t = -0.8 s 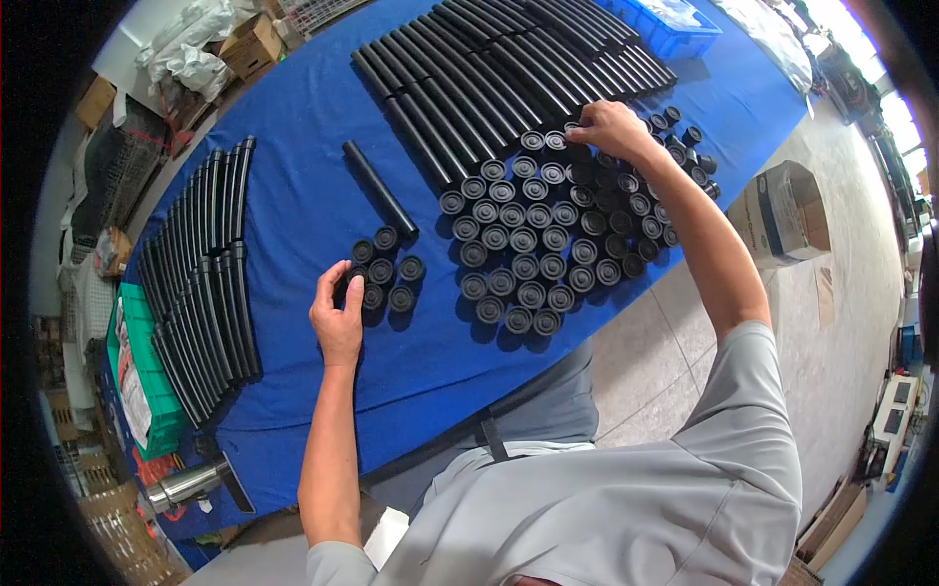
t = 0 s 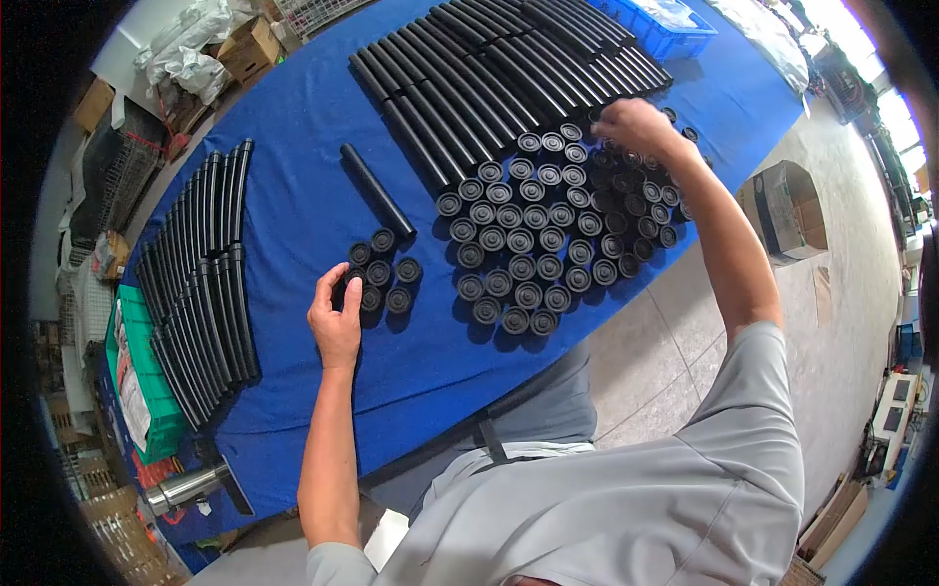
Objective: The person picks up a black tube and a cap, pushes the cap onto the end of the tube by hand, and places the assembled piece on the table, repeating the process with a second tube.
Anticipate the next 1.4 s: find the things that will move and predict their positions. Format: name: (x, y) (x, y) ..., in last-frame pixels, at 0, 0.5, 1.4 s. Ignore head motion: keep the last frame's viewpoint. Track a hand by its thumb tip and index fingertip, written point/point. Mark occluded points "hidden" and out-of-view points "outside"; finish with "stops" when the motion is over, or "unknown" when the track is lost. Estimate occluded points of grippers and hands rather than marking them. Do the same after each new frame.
right hand: (594, 124)/(603, 124) (609, 117)/(607, 103) (594, 139)/(593, 120)

